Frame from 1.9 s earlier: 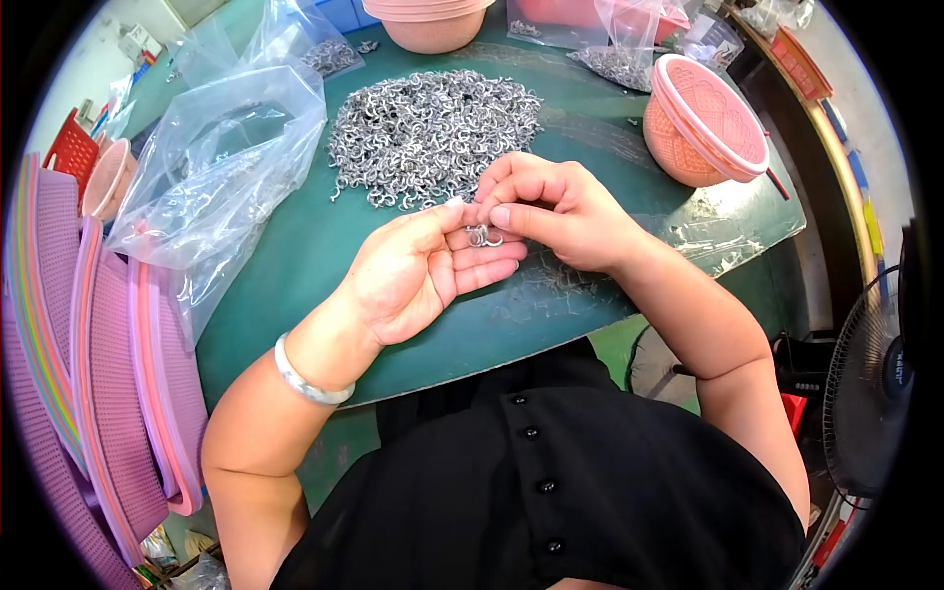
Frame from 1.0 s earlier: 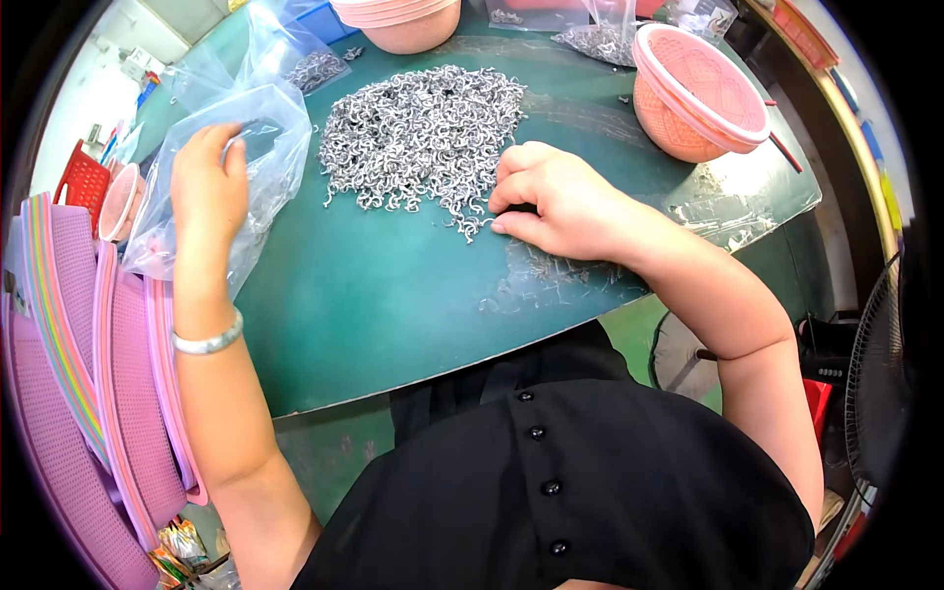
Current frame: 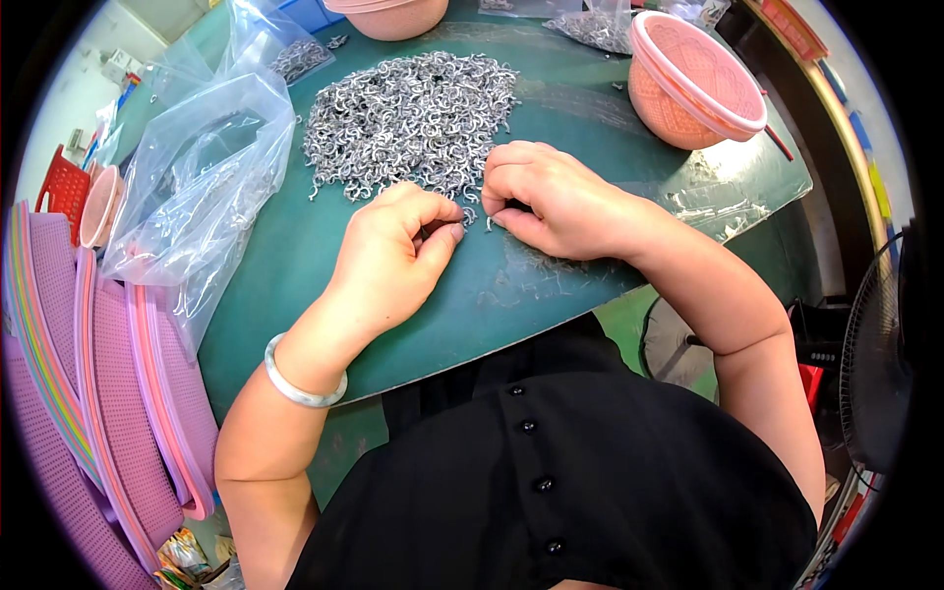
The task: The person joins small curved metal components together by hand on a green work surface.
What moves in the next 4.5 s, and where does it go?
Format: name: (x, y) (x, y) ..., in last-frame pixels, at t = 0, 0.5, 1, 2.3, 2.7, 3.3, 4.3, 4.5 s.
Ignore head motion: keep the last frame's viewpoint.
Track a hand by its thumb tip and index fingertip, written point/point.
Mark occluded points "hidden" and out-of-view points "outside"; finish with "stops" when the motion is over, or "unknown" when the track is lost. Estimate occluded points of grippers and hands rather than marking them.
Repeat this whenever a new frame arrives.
left hand: (454, 231)/(454, 221) (477, 240)/(466, 239) (472, 253)/(461, 243) (442, 278)/(425, 268) (438, 275)/(428, 263) (442, 248)/(438, 243) (424, 267)/(432, 255) (430, 268)/(436, 258)
right hand: (506, 216)/(506, 210) (505, 215)/(503, 205) (497, 241)/(494, 230) (484, 220)/(476, 210) (488, 219)/(477, 212) (483, 233)/(472, 224) (505, 237)/(506, 229) (501, 242)/(499, 233)

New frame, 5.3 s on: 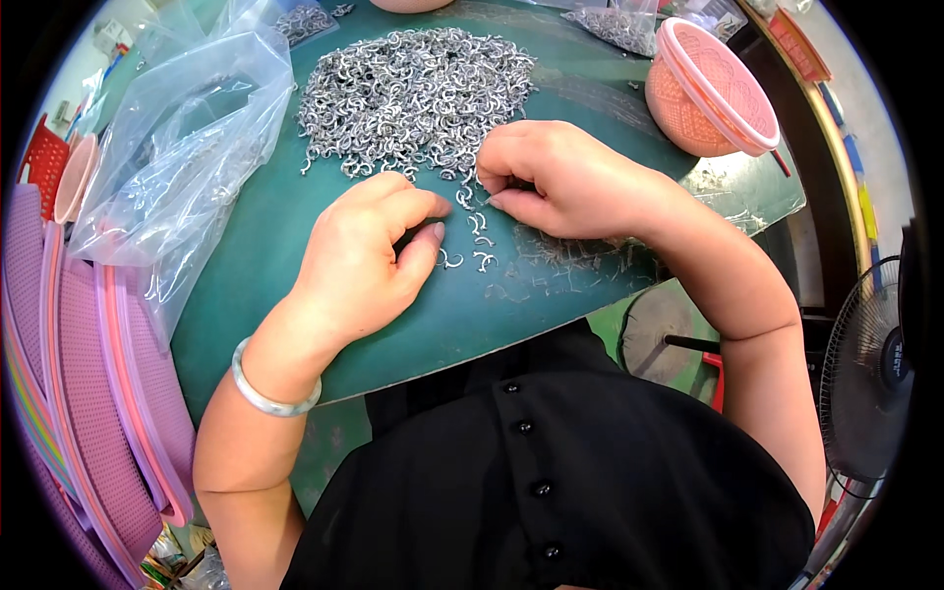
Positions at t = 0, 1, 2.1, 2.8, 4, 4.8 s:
left hand: (429, 232)/(439, 220) (426, 232)/(451, 223) (432, 235)/(463, 220) (417, 240)/(469, 220) (476, 225)/(466, 221) (462, 203)/(462, 201)
right hand: (509, 196)/(507, 186) (508, 208)/(501, 199) (506, 226)/(510, 214) (504, 209)/(508, 207) (491, 200)/(494, 195) (496, 198)/(491, 186)

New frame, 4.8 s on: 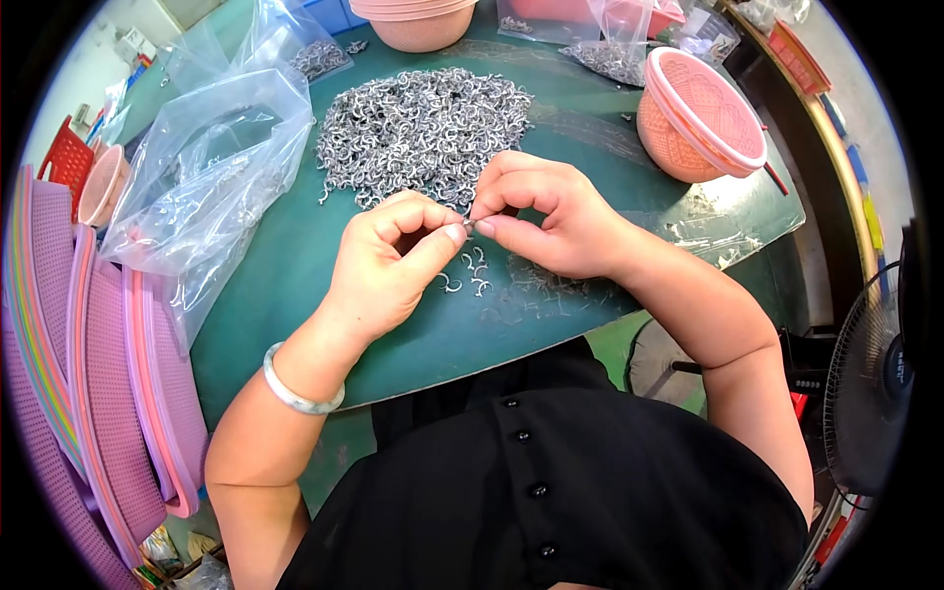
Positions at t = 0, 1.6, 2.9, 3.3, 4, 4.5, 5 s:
left hand: (460, 233)/(461, 232) (437, 227)/(442, 232) (445, 259)/(453, 252) (443, 260)/(452, 254) (442, 255)/(445, 256) stops
right hand: (491, 229)/(486, 218) (545, 155)/(554, 149) (491, 252)/(491, 246) (497, 244)/(491, 238) (495, 243)/(490, 239) (483, 238)/(484, 231) (507, 229)/(505, 228)

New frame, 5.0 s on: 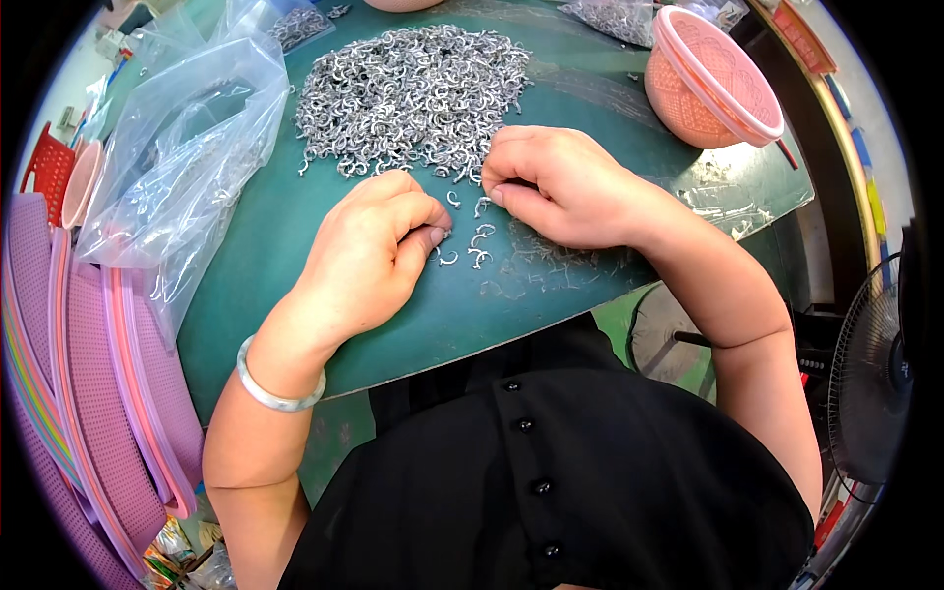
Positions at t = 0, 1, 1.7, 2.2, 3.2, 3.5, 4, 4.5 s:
curved metal piece: (479, 257) (479, 260) (495, 266) (498, 269) (520, 224) (511, 226) (448, 225) (409, 211)
left hand: (429, 229)/(434, 228) (421, 242)/(434, 228) (419, 250)/(421, 239) (414, 247)/(415, 235) (433, 236)/(439, 224) (439, 226)/(443, 208) (408, 209)/(439, 178) (386, 169)/(428, 163)
right hand: (505, 194)/(503, 193) (499, 259)/(506, 253) (517, 257)/(517, 249) (515, 262)/(509, 256) (530, 236)/(526, 226) (520, 235)/(516, 222) (468, 231)/(460, 225) (432, 211)/(419, 197)

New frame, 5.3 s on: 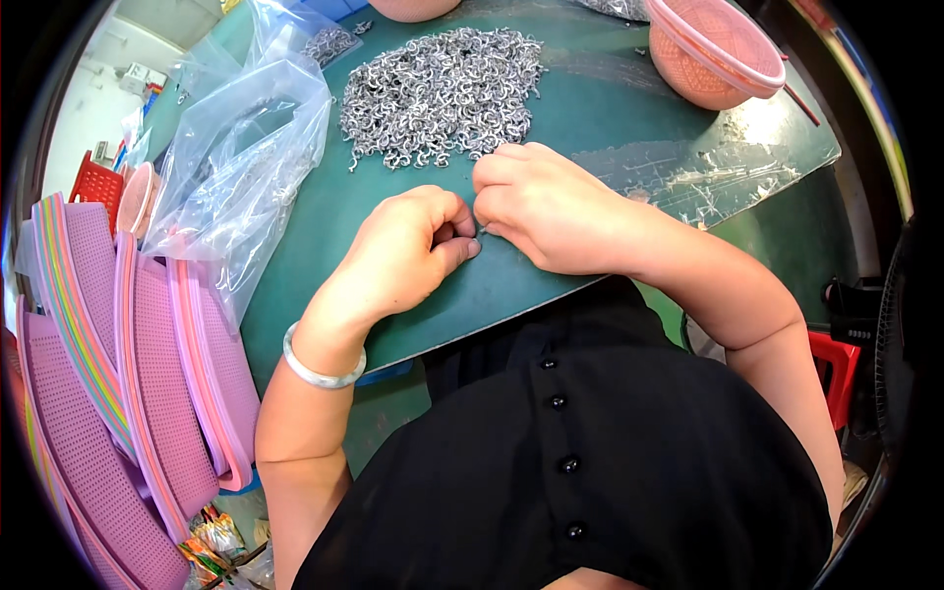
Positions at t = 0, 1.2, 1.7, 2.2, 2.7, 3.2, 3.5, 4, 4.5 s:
curved metal piece: hidden (512, 210) (529, 198) (520, 182) (503, 188) (500, 190) (493, 187) hidden hidden
left hand: (464, 247)/(460, 236) (484, 204)/(493, 200) (502, 216)/(493, 210) (477, 165)/(488, 179) (485, 177)/(499, 182) (485, 177)/(502, 184) (478, 176)/(498, 186) (445, 151)/(462, 156) (496, 198)/(498, 182)
right hand: (496, 226)/(501, 221) (529, 198)/(524, 194) (543, 199)/(537, 189) (536, 187)/(533, 179) (521, 188)/(517, 179) (524, 188)/(517, 178) (516, 188)/(508, 177) (535, 165)/(526, 158) (541, 173)/(538, 169)

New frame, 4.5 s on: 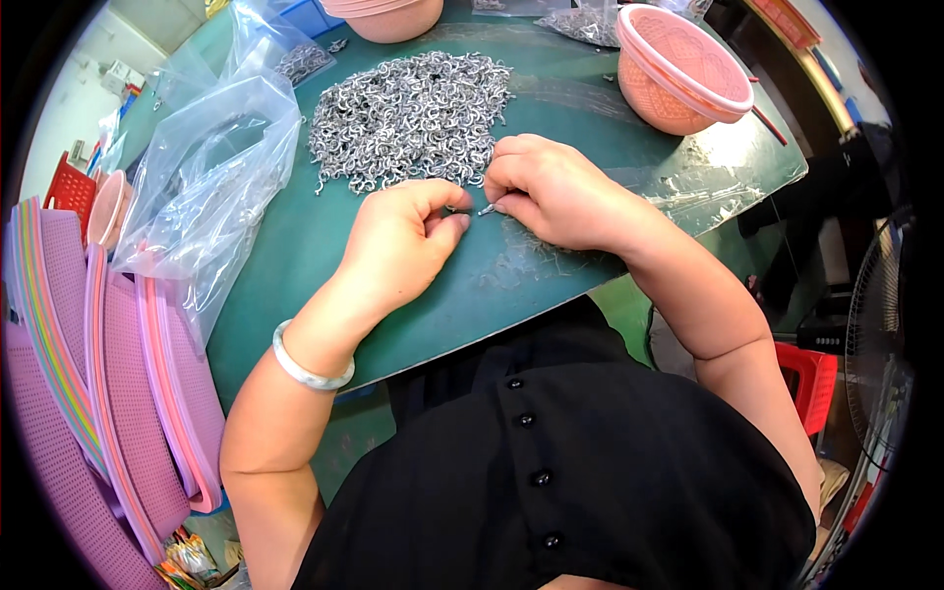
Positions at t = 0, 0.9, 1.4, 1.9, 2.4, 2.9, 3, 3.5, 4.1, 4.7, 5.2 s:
curved metal piece: (460, 207) (477, 210) (479, 198) (478, 207) hidden hidden hidden hidden hidden hidden hidden
curved metal piece: (485, 209) (513, 181) (493, 200) (501, 196) (471, 203) hidden hidden hidden hidden hidden hidden
small cluster of curved metal pieces: hidden hidden (435, 213) (439, 219) (453, 222) hidden hidden hidden (411, 224) (420, 216) (414, 213)
left hand: (459, 224)/(462, 208) (470, 221)/(466, 210) (480, 207)/(475, 185) (483, 221)/(478, 172) (435, 169)/(472, 180) (426, 209)/(426, 201) (441, 216)/(441, 201) (438, 204)/(433, 204) (425, 193)/(427, 181) (417, 186)/(443, 182) (417, 173)/(434, 181)
right hand: (505, 200)/(502, 195) (516, 190)/(493, 176) (507, 208)/(486, 190) (505, 206)/(486, 162) (487, 216)/(472, 188) (475, 206)/(465, 200) (475, 206)/(465, 199) (490, 191)/(482, 190) (465, 192)/(472, 182) (459, 178)/(459, 171) (482, 176)/(479, 170)

